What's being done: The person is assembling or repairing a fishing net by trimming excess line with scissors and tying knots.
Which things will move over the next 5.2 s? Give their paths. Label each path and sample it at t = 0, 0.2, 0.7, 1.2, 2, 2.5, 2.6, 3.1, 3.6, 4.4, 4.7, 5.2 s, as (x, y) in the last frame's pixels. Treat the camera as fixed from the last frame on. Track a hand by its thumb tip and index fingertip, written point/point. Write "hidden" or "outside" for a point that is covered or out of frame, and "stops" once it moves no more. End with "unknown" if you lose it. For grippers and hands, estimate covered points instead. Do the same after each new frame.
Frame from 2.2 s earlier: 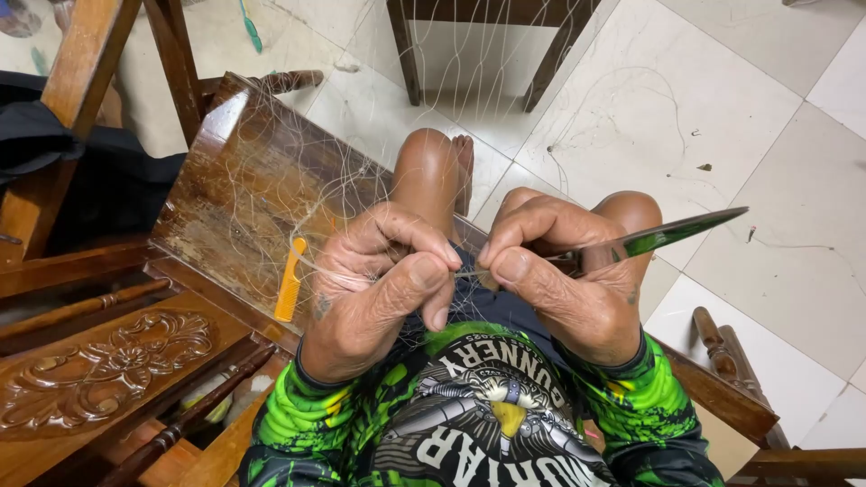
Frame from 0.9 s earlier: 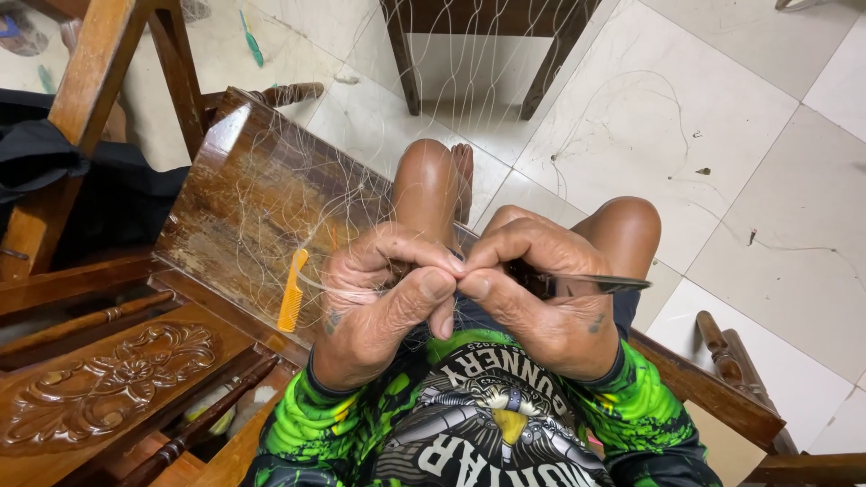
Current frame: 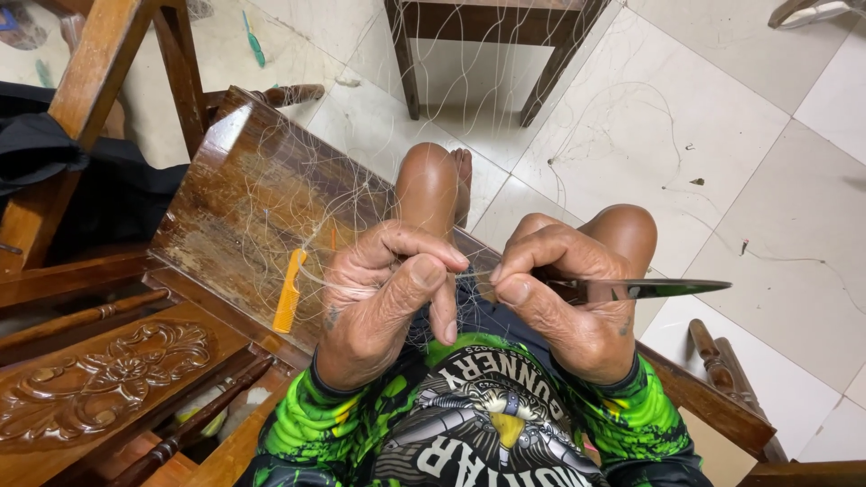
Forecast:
metal scissors: (612, 289) (611, 288) (582, 289) (549, 283) (636, 191) (586, 184) (611, 179) (624, 228) (610, 221) (617, 223) stops
clear nylon fishing net: (349, 210) (350, 210) (353, 203) (364, 193) (371, 188) (366, 188) (364, 189) (368, 187) (364, 198) stops
left hand: (432, 263)/(463, 261) (438, 264)/(463, 263) (434, 258)/(443, 257) (457, 248)/(461, 245) (455, 241)/(459, 238) (458, 247)/(463, 247) (464, 245)/(471, 244) (477, 254)/(483, 252) (493, 262)/(492, 264) (470, 258)/(492, 259) (452, 254)/(487, 258) (486, 266)/(487, 267)
right hand: (506, 280)/(497, 278) (504, 279)/(498, 277) (477, 283)/(470, 281) (459, 275)/(464, 279) (563, 197)/(546, 200) (538, 195)/(468, 143) (538, 177)/(515, 186) (537, 219)/(518, 223) (529, 217)/(516, 221) (509, 233)/(525, 234) stops

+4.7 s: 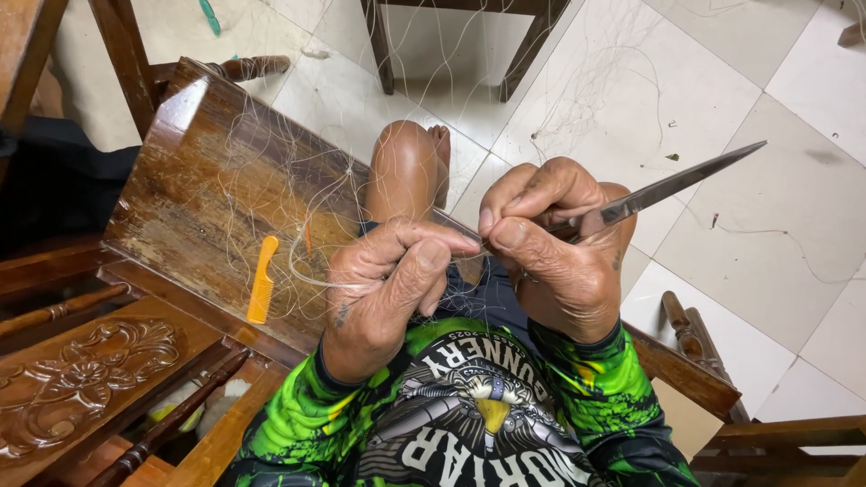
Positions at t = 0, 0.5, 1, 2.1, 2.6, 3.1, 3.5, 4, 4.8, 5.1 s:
metal scissors: (612, 214) (614, 208) (612, 210) (604, 205) (512, 259) (447, 296) (468, 299) (462, 306) (486, 269) (496, 257)
clear nylon fishing net: (338, 189) (335, 188) (332, 188) (330, 183) (322, 180) (321, 181) (328, 180) (352, 177) (348, 170) (332, 187)
left hand: (435, 248)/(472, 250) (473, 260)/(473, 261) (411, 236)/(476, 248) (435, 254)/(432, 265) (427, 247)/(421, 264) (413, 241)/(408, 251) (430, 240)/(418, 250) (443, 256)/(430, 267) (408, 261)/(406, 270) (426, 268)/(423, 281)
right hand: (496, 223)/(511, 222) (494, 224)/(509, 227) (498, 223)/(516, 219) (492, 209)/(496, 209) (490, 298)/(477, 296) (459, 310)/(444, 291) (494, 321)/(497, 325) (469, 321)/(474, 319) (545, 291)/(535, 265) (559, 287)/(545, 252)

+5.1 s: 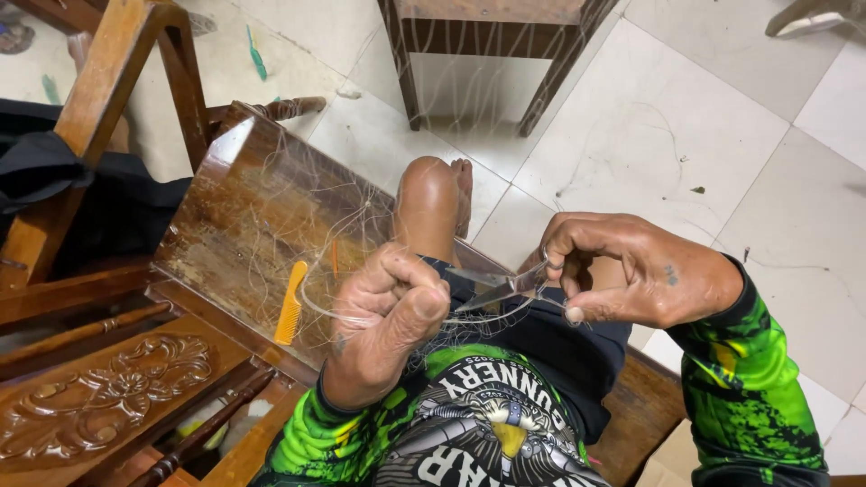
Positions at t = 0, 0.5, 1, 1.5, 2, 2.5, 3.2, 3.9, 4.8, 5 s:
metal scissors: (506, 285) (503, 284) (497, 289) (490, 283) (492, 280) (536, 298) (635, 307) (613, 274) (619, 289) (601, 296)
clear nylon fishing net: (357, 221) (335, 228) (343, 226) (348, 224) (353, 222) (347, 225) (339, 237) (342, 237) (350, 226) (352, 226)
left hand: (437, 294)/(435, 306) (433, 303)/(434, 312) (440, 303)/(433, 306) (439, 303)/(437, 300) (444, 306)/(435, 301) (437, 298)/(438, 309) (432, 301)/(450, 290) (453, 299)/(453, 288) (427, 289)/(455, 236) (461, 284)/(481, 262)
right hand: (566, 316)/(553, 282) (571, 308)/(559, 280) (555, 306)/(552, 287) (543, 302)/(536, 278) (550, 299)/(543, 280) (584, 315)/(568, 300) (547, 344)/(544, 333) (499, 302)/(477, 294) (505, 311)/(494, 308) (499, 319)/(488, 311)

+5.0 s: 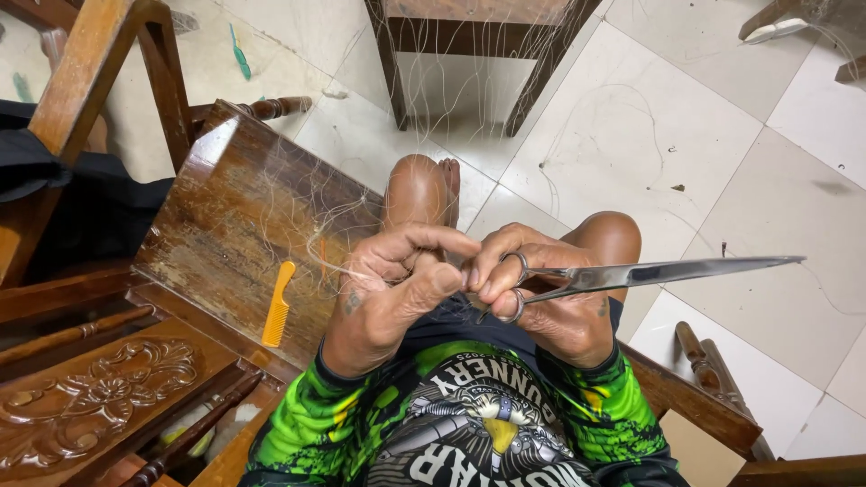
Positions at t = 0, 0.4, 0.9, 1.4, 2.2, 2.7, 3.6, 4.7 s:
metal scissors: (595, 279) (596, 276) (611, 283) (510, 290) (499, 282) (499, 276) (649, 268) (612, 239)
clear nylon fishing net: (348, 214) (345, 216) (343, 213) (335, 217) (333, 221) (331, 224) (333, 224) (356, 237)
left hand: (458, 271)/(476, 250) (463, 265)/(470, 264) (436, 259)/(446, 256) (444, 274)/(449, 268) (461, 282)/(460, 284) (457, 280)/(462, 284) (451, 264)/(453, 261) (486, 266)/(482, 272)
right hand: (496, 304)/(485, 297) (491, 299)/(483, 298) (508, 300)/(495, 297) (483, 323)/(488, 303) (510, 295)/(514, 285) (519, 288)/(529, 286) (542, 318)/(535, 305) (515, 263)/(563, 226)

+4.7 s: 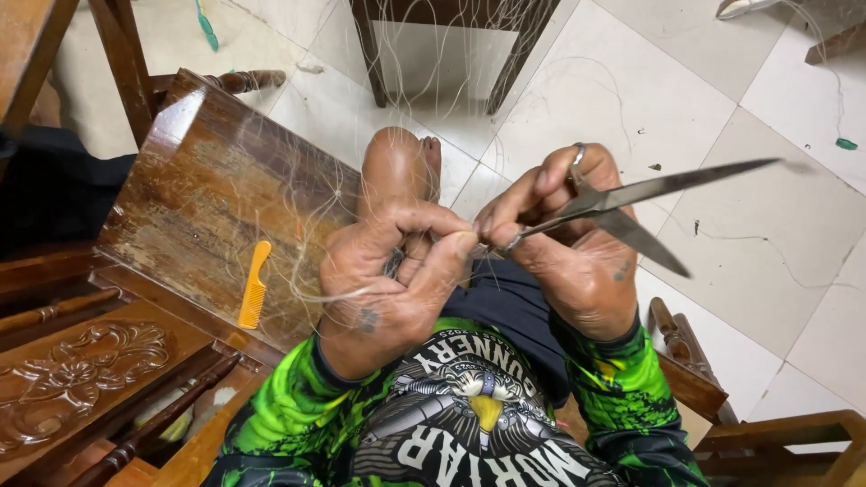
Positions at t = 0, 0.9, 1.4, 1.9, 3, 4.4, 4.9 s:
metal scissors: (595, 203) (600, 195) (594, 184) (576, 193) (646, 161) (458, 387) (438, 319)
clear nylon fishing net: (332, 203) (337, 188) (338, 183) (340, 181) (329, 183) (290, 179) (272, 199)
left hand: (468, 233)/(464, 238) (444, 255)/(442, 257) (439, 254)/(444, 237) (465, 244)/(477, 217) (433, 250)/(429, 254) (378, 233)/(375, 236) (391, 246)/(393, 245)
right hand: (497, 230)/(546, 191) (502, 241)/(536, 197) (495, 235)/(527, 193) (497, 227)/(525, 193) (535, 251)/(537, 196) (463, 431)/(484, 391) (456, 405)/(444, 380)

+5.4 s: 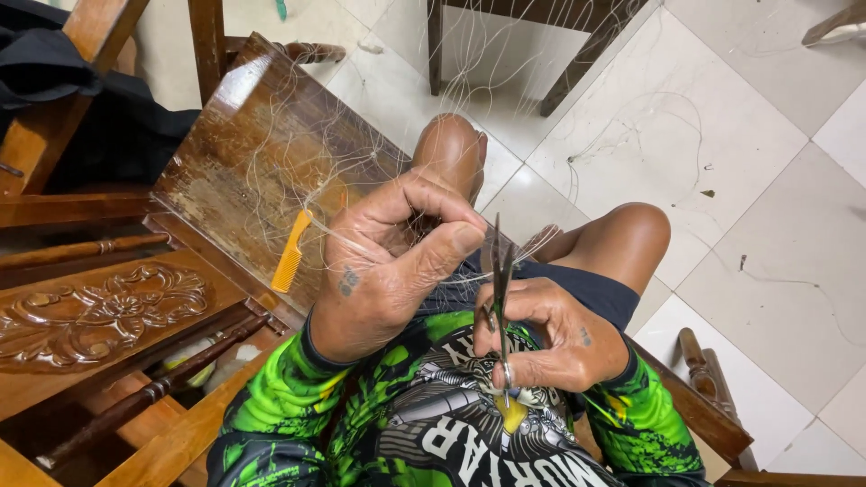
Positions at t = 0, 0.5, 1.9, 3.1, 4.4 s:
metal scissors: (499, 291) (565, 358) (726, 229) (747, 238) (718, 244)
clear nylon fishing net: (345, 169) (348, 170) (389, 161) (395, 167) (375, 157)
left hand: (474, 225)/(469, 230) (476, 220)/(474, 221) (496, 216)/(495, 219) (507, 237)/(508, 240) (504, 247)/(508, 202)
right hand: (491, 378)/(481, 358) (550, 401)/(538, 377) (588, 233)/(633, 205) (605, 247)/(647, 212) (586, 256)/(622, 224)

